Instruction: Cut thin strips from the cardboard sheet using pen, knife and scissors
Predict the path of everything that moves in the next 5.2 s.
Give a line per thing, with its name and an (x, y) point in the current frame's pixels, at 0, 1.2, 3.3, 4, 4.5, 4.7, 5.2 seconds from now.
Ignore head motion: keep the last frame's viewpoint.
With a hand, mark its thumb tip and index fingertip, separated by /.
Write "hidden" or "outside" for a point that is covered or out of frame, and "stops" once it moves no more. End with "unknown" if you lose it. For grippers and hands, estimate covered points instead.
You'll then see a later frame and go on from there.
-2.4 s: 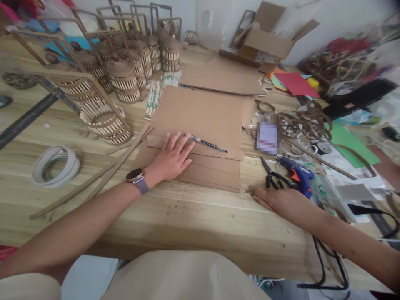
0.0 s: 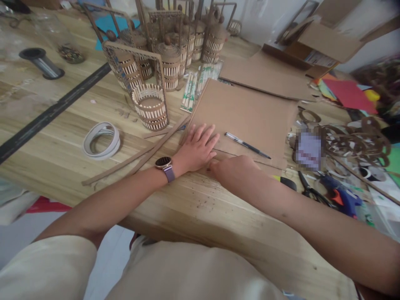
yellow and black utility knife: (281, 180) hidden hidden hidden hidden (291, 186) (287, 185)
left hand: (213, 153)/(217, 136) (213, 152)/(216, 137) (217, 157)/(224, 142) (215, 157)/(220, 141) stops
right hand: (229, 172)/(217, 172) (255, 184)/(246, 185) unknown

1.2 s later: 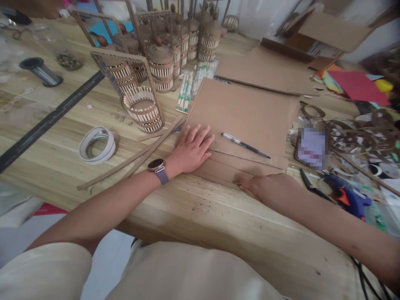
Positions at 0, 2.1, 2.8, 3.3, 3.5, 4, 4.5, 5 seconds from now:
yellow and black utility knife: hidden hidden hidden hidden (290, 188) (285, 186) (281, 185) (276, 183)
left hand: (209, 153)/(213, 137) (213, 158)/(221, 142) stops

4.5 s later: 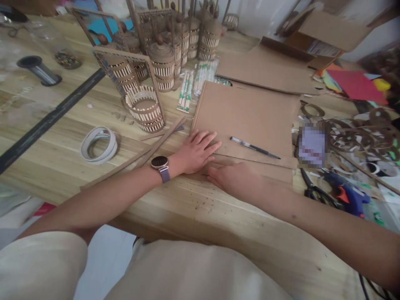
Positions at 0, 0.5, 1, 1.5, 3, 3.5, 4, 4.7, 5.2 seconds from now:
yellow and black utility knife: (283, 183) (278, 182) hidden hidden (293, 191) (275, 184) (258, 177) (259, 176) hidden
right hand: (215, 175)/(215, 178) (228, 175)/(216, 177) (244, 184)/(237, 185) (208, 175)/(212, 178) (241, 180)/(228, 184) (211, 172)/(207, 175) (212, 170)/(206, 177) (213, 171)/(204, 175) (242, 180)/(232, 183)

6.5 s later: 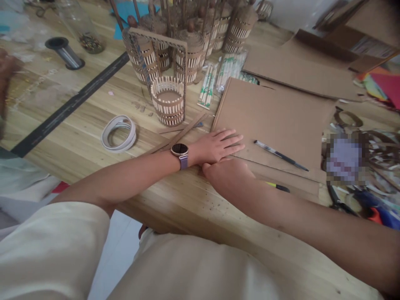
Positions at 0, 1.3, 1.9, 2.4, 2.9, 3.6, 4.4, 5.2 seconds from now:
yellow and black utility knife: (276, 186) hidden (278, 186) (300, 189) (290, 175) (278, 158) (265, 181) (265, 181)
brown cardboard sheet: (271, 134) (271, 134) (271, 134) (271, 134) (271, 134) (275, 133) (270, 144) (276, 144)
left hand: (228, 152)/(242, 147) (231, 161)/(241, 146) (230, 158)/(241, 146) (230, 160)/(242, 147) (230, 160)/(241, 146) (237, 184)/(242, 171) (220, 174)/(212, 172) (231, 179)/(220, 172)

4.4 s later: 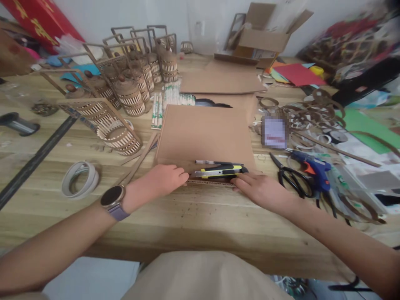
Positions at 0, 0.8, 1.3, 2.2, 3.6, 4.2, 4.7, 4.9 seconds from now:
yellow and black utility knife: (221, 172) (221, 172) (221, 172) (256, 182) (304, 226) (294, 215) (287, 218) (286, 214)
brown cardboard sheet: (205, 143) (207, 143) (205, 149) (203, 149) (209, 152) (210, 149) stops
left hand: (184, 181)/(177, 182) (189, 182)/(182, 179) (175, 198)/(186, 187) (176, 200)/(186, 188) (177, 202)/(185, 188) (211, 202)/(215, 188) (209, 198)/(227, 201) (210, 196)/(228, 200)
right hand: (234, 187)/(233, 184) (232, 186)/(230, 182) (233, 202)/(224, 190) (252, 187)/(245, 176) (302, 236)/(300, 221) (305, 225)/(289, 205) (287, 224)/(277, 205) (282, 216)/(271, 201)

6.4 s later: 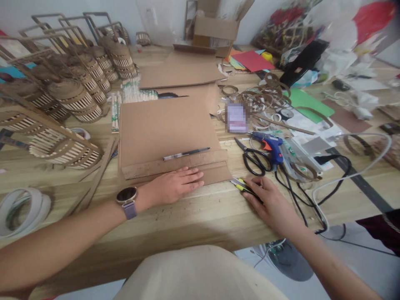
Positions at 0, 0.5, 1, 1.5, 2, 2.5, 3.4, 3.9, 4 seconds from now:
yellow and black utility knife: (247, 190) (248, 191) (247, 196) (244, 192) (236, 193) (234, 193) (226, 194) (221, 194) (220, 199)
left hand: (186, 186)/(203, 184) (186, 187)/(204, 186) (186, 186)/(204, 185) (191, 185)/(205, 182) (191, 187)/(204, 181) (181, 184)/(194, 181) stops
right hand: (247, 194)/(241, 183) (247, 195)/(241, 183) (246, 200)/(242, 187) (243, 195)/(239, 182) (235, 198)/(232, 186) (232, 197)/(229, 184) (224, 199)/(222, 189) (218, 200)/(217, 189) (218, 202)/(218, 190)

